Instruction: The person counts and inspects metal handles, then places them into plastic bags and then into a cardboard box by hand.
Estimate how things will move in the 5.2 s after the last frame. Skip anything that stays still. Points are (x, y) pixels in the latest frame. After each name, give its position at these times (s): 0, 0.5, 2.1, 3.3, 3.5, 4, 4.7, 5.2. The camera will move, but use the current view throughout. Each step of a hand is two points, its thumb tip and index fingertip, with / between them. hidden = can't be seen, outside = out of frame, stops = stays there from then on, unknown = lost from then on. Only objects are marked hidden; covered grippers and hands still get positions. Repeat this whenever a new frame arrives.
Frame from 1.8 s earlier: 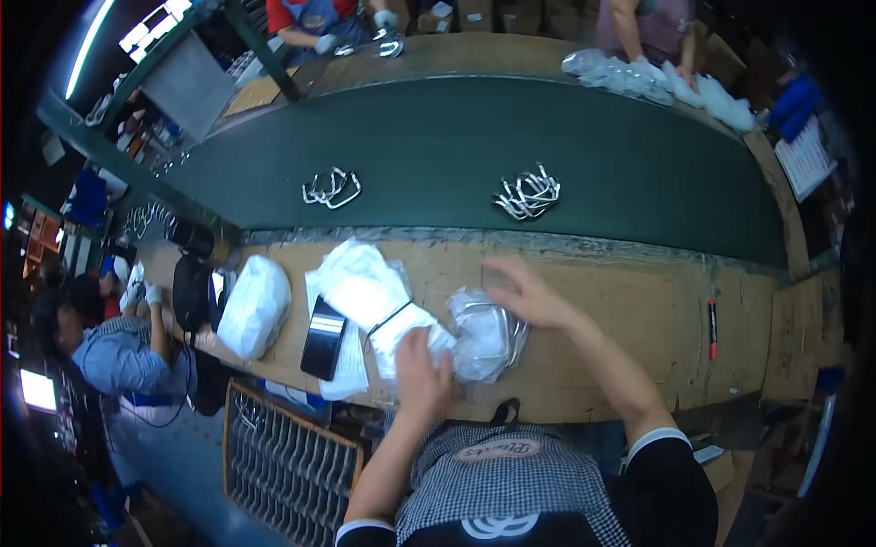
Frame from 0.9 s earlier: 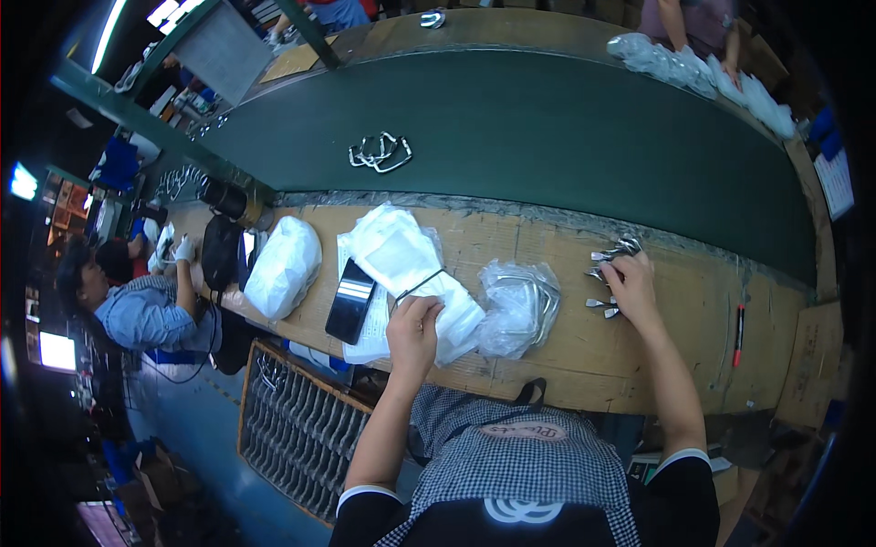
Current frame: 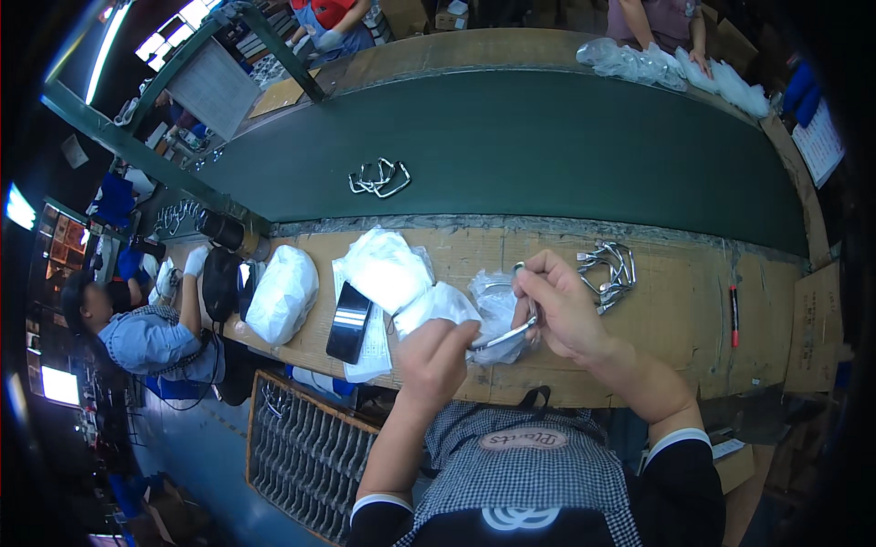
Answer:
bunch of metal handles: (379, 178) (379, 178) (379, 178) (379, 178) (379, 178) (379, 178) (481, 260) (509, 285)
bundle of bagged handles: (501, 312) (501, 312) (736, 520) hidden hidden hidden hidden hidden
U-shaped metal handle: (521, 321) (491, 312) hidden hidden hidden hidden hidden hidden
clear plastic bag: (445, 315) (481, 314) hidden hidden hidden hidden hidden hidden
left hand: (468, 329)/(470, 322) (487, 331)/(486, 328) (700, 497)/(736, 493) (661, 436)/(690, 408) (609, 317)/(611, 277) (490, 229)/(483, 195) (523, 285)/(523, 264) (441, 334)/(435, 329)
right hand: (516, 278)/(515, 283) (513, 345)/(509, 338) (741, 512)/(751, 491) (703, 476)/(717, 464) (683, 454)/(681, 440) (580, 273)/(598, 242) (543, 288)/(542, 266) (560, 278)/(553, 259)

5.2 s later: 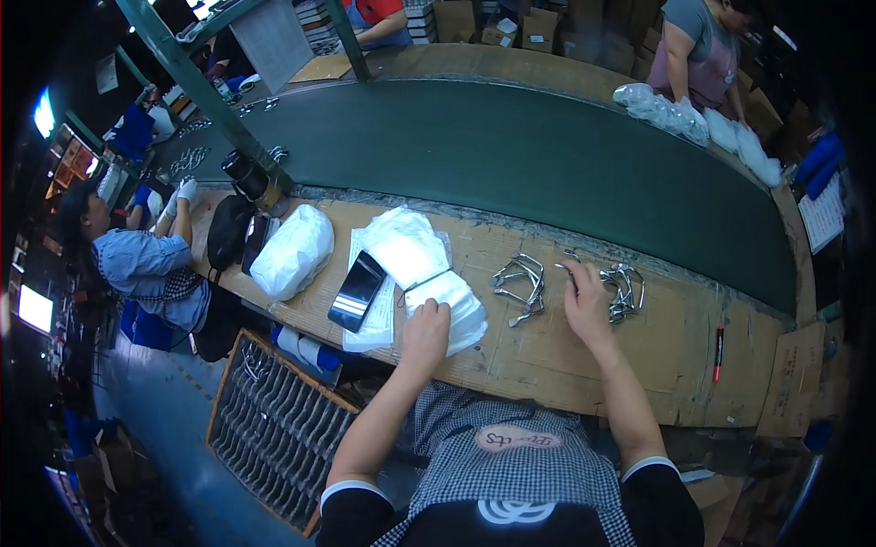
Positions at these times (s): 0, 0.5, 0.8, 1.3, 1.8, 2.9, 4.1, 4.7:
bundle of bagged handles: hidden hidden hidden hidden hidden (519, 311) (530, 275) (530, 275)
U-shaped metal handle: (569, 268) (561, 299) (518, 313) (545, 277) (522, 294) hidden hidden hidden
left hand: (446, 319)/(442, 312) (415, 273)/(401, 272) (434, 287)/(425, 272) (451, 329)/(443, 316) (452, 303)/(443, 302) (447, 317)/(435, 318) (483, 325)/(484, 322) (454, 303)/(448, 299)
right hand: (569, 285)/(566, 266) (562, 298)/(561, 286) (529, 305)/(527, 298) (545, 269)/(546, 270) (536, 281)/(533, 278) (504, 313)/(505, 303) (510, 353)/(511, 343) (545, 264)/(541, 256)

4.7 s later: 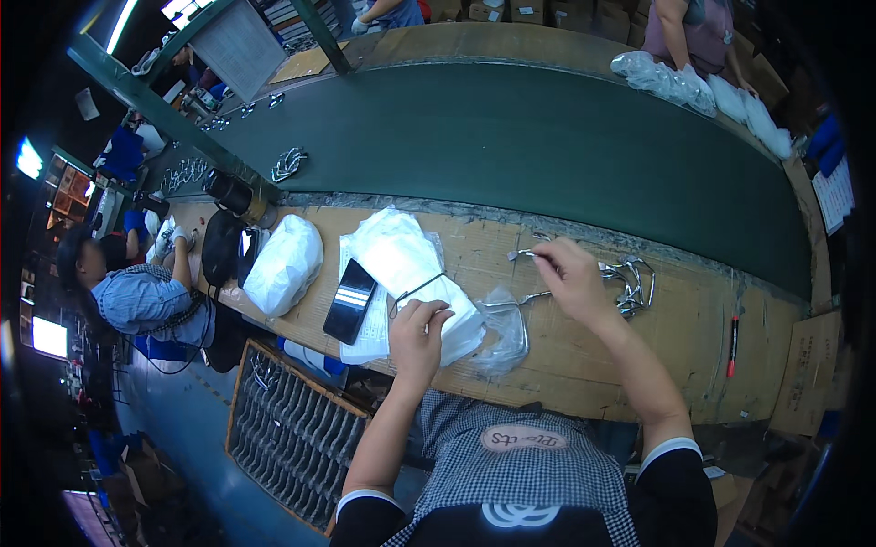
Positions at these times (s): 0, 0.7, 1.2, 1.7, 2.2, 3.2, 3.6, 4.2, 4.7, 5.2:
bunch of metal handles: (628, 286) (628, 286) (628, 286) (628, 286) (628, 286) (628, 286) (628, 286) (628, 286) (573, 259) (572, 260)
U-shaped metal handle: (531, 271) (481, 339) hidden hidden hidden hidden hidden hidden hidden hidden
U-shaped metal handle: hidden (545, 273) (544, 264) (520, 316) hidden hidden hidden hidden hidden hidden
U-shaped metal handle: hidden hidden hidden hidden hidden (613, 241) (530, 336) (490, 333) hidden hidden
left hand: (447, 312)/(441, 308) (495, 345)/(493, 347) (447, 318)/(435, 320) (481, 334)/(479, 332) (450, 323)/(444, 315) (440, 320)/(431, 317) (454, 315)/(454, 310) (482, 341)/(481, 341) (450, 316)/(438, 316) (459, 319)/(463, 312)
right hand: (542, 265)/(537, 257) (506, 361)/(510, 356) (537, 299)/(523, 287) (513, 291)/(512, 299) (500, 370)/(495, 358) (614, 244)/(612, 233) (526, 281)/(525, 281) (509, 367)/(502, 357) (551, 258)/(556, 242) (521, 275)/(522, 277)

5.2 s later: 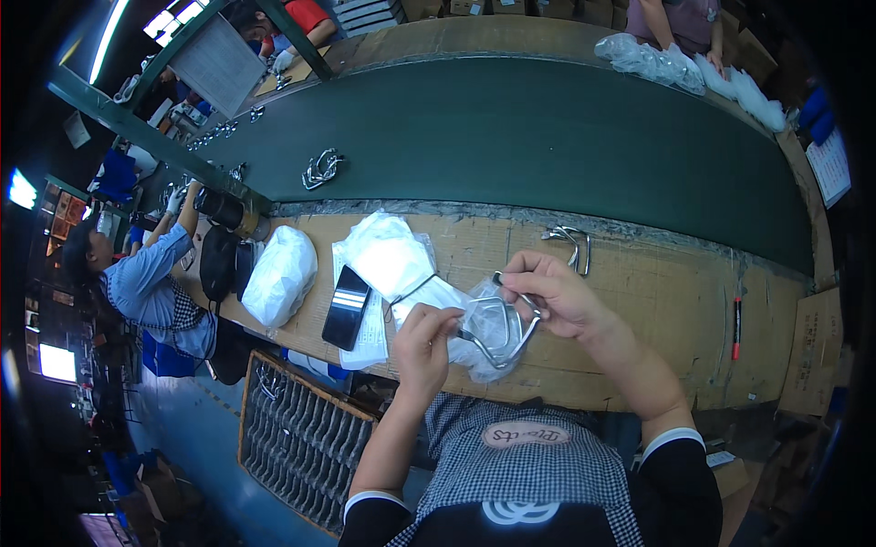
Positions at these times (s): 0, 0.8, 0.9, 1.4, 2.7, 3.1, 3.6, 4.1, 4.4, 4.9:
U-shaped metal handle: (517, 335) (470, 321) (456, 326) hidden hidden hidden hidden hidden hidden hidden
U-shaped metal handle: hidden hidden hidden hidden hidden hidden (541, 252) (481, 318) (467, 315) hidden
left hand: (452, 319)/(455, 312) (486, 342)/(486, 340) (488, 353)/(487, 354) (442, 325)/(435, 326) (482, 357)/(485, 353) (432, 326)/(426, 323) (432, 320)/(425, 317) (459, 332)/(458, 337) (469, 345)/(465, 343) (434, 325)/(424, 325)
right hand: (509, 272)/(511, 274) (498, 342)/(507, 342) (496, 361)/(503, 356) (518, 300)/(514, 288) (505, 366)/(507, 357) (509, 293)/(508, 283) (543, 245)/(543, 234) (487, 303)/(491, 308) (491, 360)/(489, 351) (546, 284)/(540, 270)

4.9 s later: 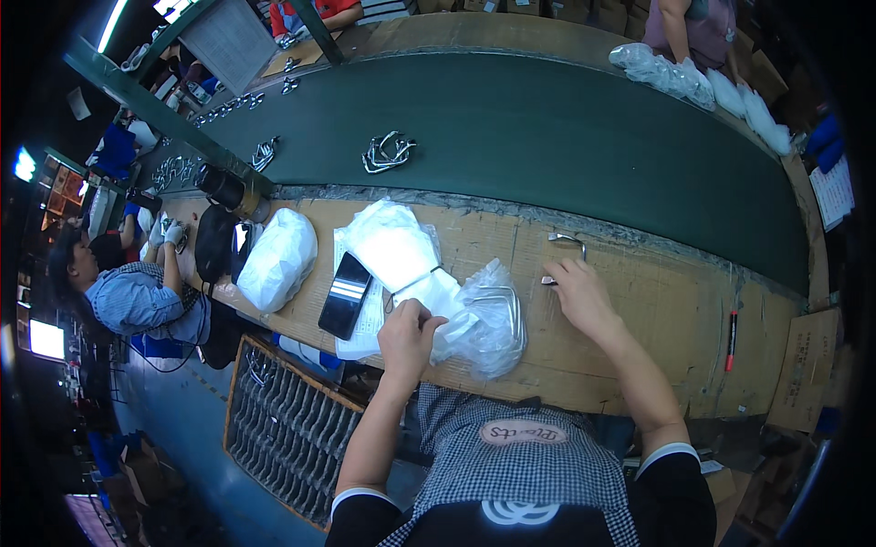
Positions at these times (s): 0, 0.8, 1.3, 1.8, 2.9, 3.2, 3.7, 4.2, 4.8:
U-shaped metal handle: (572, 257) (537, 304) (528, 309) (507, 333) (527, 333) (518, 335) (522, 319) (479, 323) hidden
clear plastic bag: hidden hidden hidden (423, 303) (430, 298) (426, 296) (441, 303) (468, 323) hidden
left hand: (435, 319)/(425, 318) (434, 329)/(424, 327) (445, 305)/(442, 299) (447, 317)/(446, 316) (440, 311)/(429, 314) (442, 311)/(439, 308) (468, 337)/(468, 334) (471, 346)/(472, 339) (493, 362)/(505, 337)
right hand: (549, 284)/(545, 270) (533, 271)/(532, 267) (532, 264)/(530, 260) (507, 267)/(507, 271) (522, 277)/(522, 280) (506, 273)/(506, 278) (521, 278)/(521, 284) (496, 364)/(498, 360) (494, 333)/(490, 307)

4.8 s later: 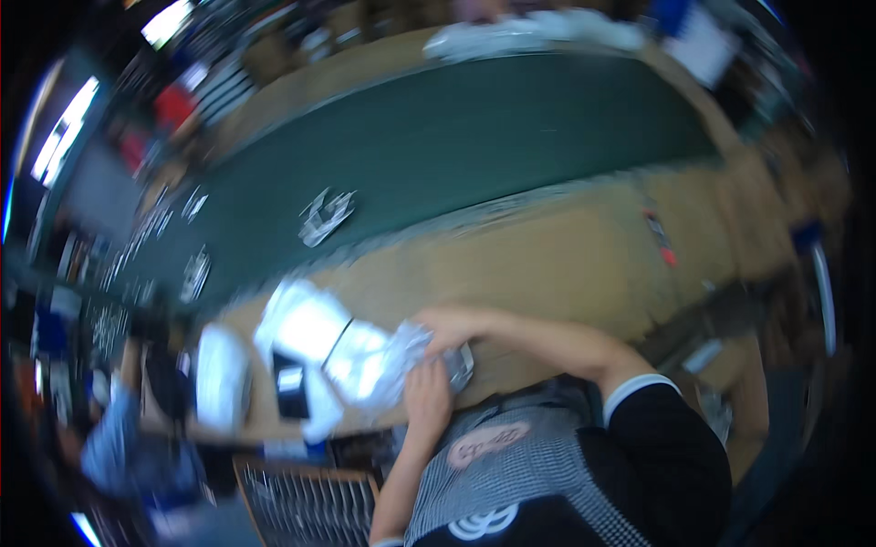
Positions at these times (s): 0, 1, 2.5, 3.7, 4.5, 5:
bunch of metal handles: (327, 216) (327, 216) (327, 216) (327, 216) (385, 251) (412, 274)
bundle of bagged handles: (430, 358) (696, 391) hidden hidden hidden hidden
left hand: (440, 382)/(435, 356) (504, 377)/(514, 360) (392, 402)/(385, 394) (323, 358)/(301, 342) (362, 374)/(359, 372) (357, 367)/(349, 366)
right hand: (425, 357)/(410, 336) (707, 385)/(711, 378) (380, 357)/(389, 361) (355, 340)/(350, 336) (393, 280)/(399, 258) (421, 300)/(426, 289)

